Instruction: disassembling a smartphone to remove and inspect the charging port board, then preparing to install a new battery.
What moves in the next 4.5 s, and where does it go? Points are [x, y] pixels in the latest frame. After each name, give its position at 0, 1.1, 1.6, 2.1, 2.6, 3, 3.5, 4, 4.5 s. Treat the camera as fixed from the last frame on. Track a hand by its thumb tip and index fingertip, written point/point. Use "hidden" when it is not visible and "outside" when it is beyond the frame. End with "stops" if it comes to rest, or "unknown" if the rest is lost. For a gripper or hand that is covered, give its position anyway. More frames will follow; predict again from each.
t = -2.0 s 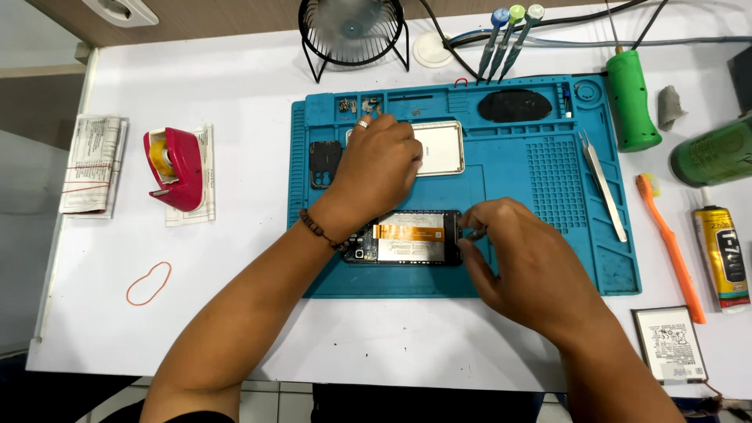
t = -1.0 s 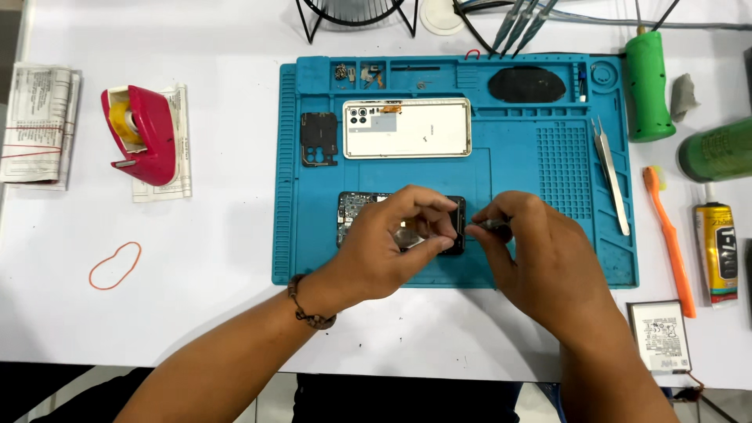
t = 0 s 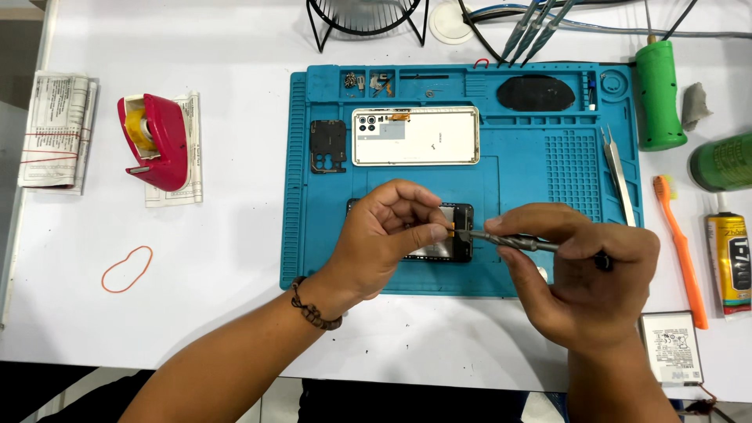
silver precision screwdriver: [531, 243] [487, 239] [485, 236] [494, 235] [490, 233] [487, 234] stops
left hand: [443, 231]/[436, 205] [450, 260]/[463, 206] [450, 260]/[464, 207] [445, 263]/[457, 205] [447, 261]/[457, 204] [446, 256]/[457, 203] [446, 258]/[459, 205] [448, 255]/[461, 205] [425, 158]/[434, 146]
right hand: [504, 259]/[578, 249] [454, 243]/[493, 231] [473, 240]/[492, 229] [458, 238]/[502, 227] [472, 241]/[502, 225] [473, 243]/[498, 227] [461, 236]/[488, 232] [456, 253]/[486, 221] [470, 236]/[482, 233]

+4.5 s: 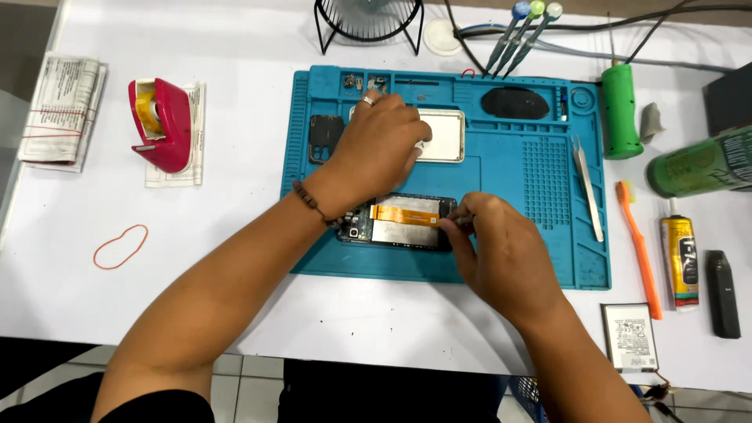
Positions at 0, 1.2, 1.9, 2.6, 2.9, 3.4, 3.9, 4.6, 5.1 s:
silver precision screwdriver: [463, 219] [540, 209] [522, 218] [479, 234] [471, 241] [466, 245] [456, 246] [465, 248] [478, 252]
left hand: [414, 152]/[423, 142] [440, 212]/[438, 176] [441, 213]/[438, 187] [443, 257]/[468, 206] [444, 250]/[466, 205] [440, 241]/[443, 240] stops
right hand: [452, 220]/[462, 214] [521, 199]/[582, 202] [490, 226]/[557, 219] [464, 240]/[483, 228] [452, 244]/[490, 240] [457, 250]/[479, 247] [453, 258]/[469, 248] [462, 252]/[480, 252] [452, 247]/[489, 253]

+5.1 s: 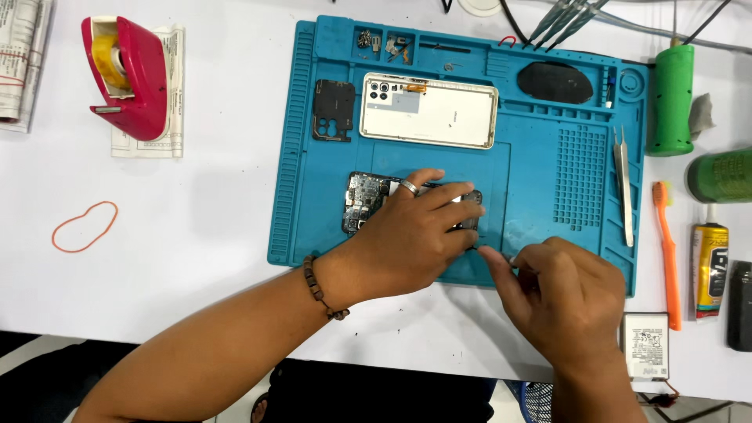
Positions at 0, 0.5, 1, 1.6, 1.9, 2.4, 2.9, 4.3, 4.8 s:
silver precision screwdriver: [512, 262] [508, 255] [508, 259] [512, 260] [510, 263] [589, 260] [586, 259] [493, 256] [491, 262]
left hand: [463, 236]/[468, 241] [463, 240]/[467, 243] [474, 225]/[480, 213] [439, 110]/[436, 131] [455, 116]/[460, 114] [486, 249]/[491, 206] [481, 245]/[485, 206] [456, 250]/[488, 226] [458, 240]/[464, 239]
right hand: [482, 253]/[527, 266] [497, 256]/[524, 256] [484, 253]/[519, 257] [496, 260]/[513, 259] [494, 254]/[507, 257] [561, 252]/[628, 255] [574, 248]/[641, 254] [476, 255]/[502, 251] [470, 255]/[497, 258]

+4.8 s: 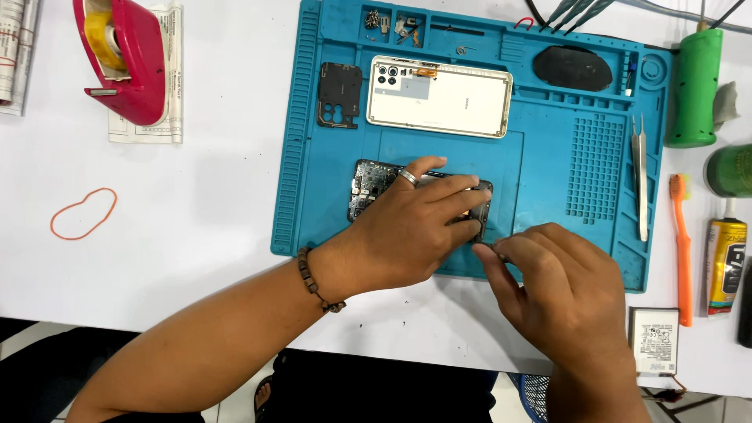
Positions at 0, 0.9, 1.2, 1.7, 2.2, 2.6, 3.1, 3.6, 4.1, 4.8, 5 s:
silver precision screwdriver: [499, 254] [497, 248] [499, 248] [509, 251] [513, 252] [512, 255] [508, 249] [503, 249] [634, 171] [570, 163] [575, 169]
opened smartphone body with orange flex cable: [419, 200] [418, 200] [417, 200] [418, 201] [418, 201] [418, 200] [417, 202] [418, 202] [415, 206] [443, 210] [448, 208]
left hand: [465, 231]/[471, 230] [460, 228]/[468, 233] [464, 232]/[469, 232] [462, 227]/[470, 229] [461, 232]/[470, 226] [463, 232]/[471, 225] [463, 231]/[471, 225] [461, 238]/[472, 224] [443, 248]/[477, 200] [427, 237]/[462, 164] [436, 239]/[468, 163]
right hand: [478, 247]/[506, 250] [494, 252]/[513, 250] [481, 252]/[517, 248] [485, 239]/[520, 246] [484, 246]/[527, 258] [486, 244]/[528, 263] [489, 248]/[524, 261] [482, 249]/[516, 258] [623, 164]/[645, 179] [573, 183]/[590, 172] [573, 173]/[599, 161]

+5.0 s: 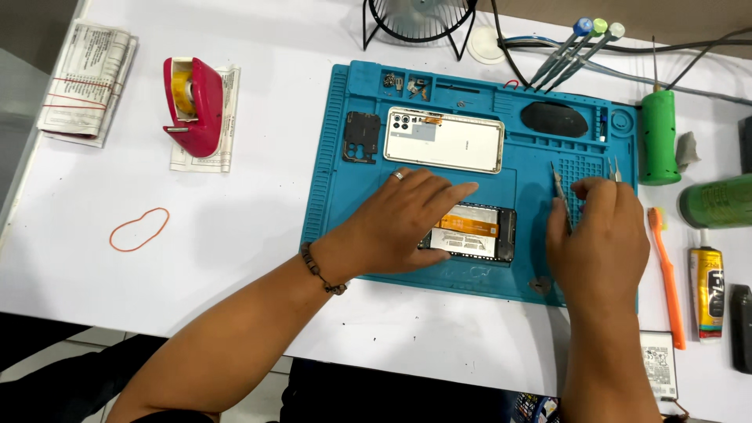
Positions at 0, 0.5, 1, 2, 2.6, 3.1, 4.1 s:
black plastic motherboard cover: [361, 136] [365, 139] [356, 135] [368, 150] [362, 136] [359, 141] [358, 148]
left hand: [444, 256]/[471, 189] [364, 176]/[381, 108] [358, 161]/[364, 104] [370, 175]/[373, 126] [367, 162]/[365, 113] [359, 168]/[366, 121] [359, 175]/[368, 126]
right hand: [560, 201]/[581, 190] [463, 260]/[476, 206] [463, 260]/[475, 202] [448, 224]/[462, 173] [449, 233]/[463, 183] [462, 212]/[464, 181] [479, 161]/[493, 127]

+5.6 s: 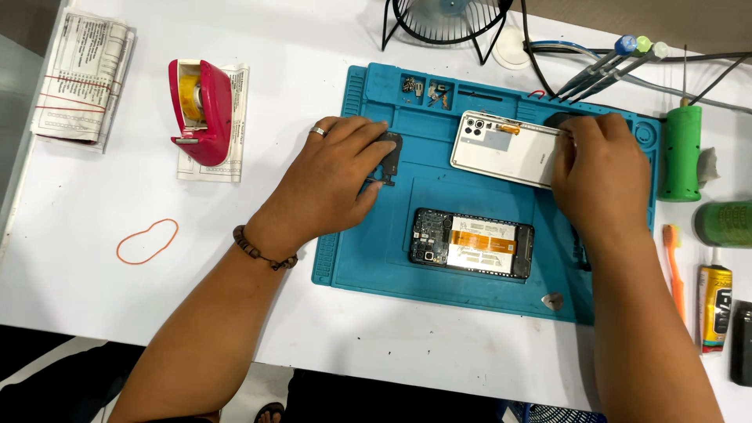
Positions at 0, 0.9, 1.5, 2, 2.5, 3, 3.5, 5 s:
silver precision screwdriver: [579, 249] [590, 226] [620, 253] [599, 252] [568, 267] [568, 266] [570, 267] [661, 244]
left hand: [376, 183]/[392, 149] [441, 217]/[447, 183] [469, 274]/[501, 230] [470, 272]/[498, 227] [466, 276]/[497, 209] [465, 275]/[497, 209] [464, 287]/[491, 187] [502, 216]/[507, 236]
right hand: [566, 139]/[567, 126] [588, 258]/[599, 253] [594, 249]/[617, 239] [571, 252]/[597, 240] [545, 264]/[571, 273] [521, 284]/[589, 267] [577, 287]/[583, 267] [629, 228]/[678, 240]

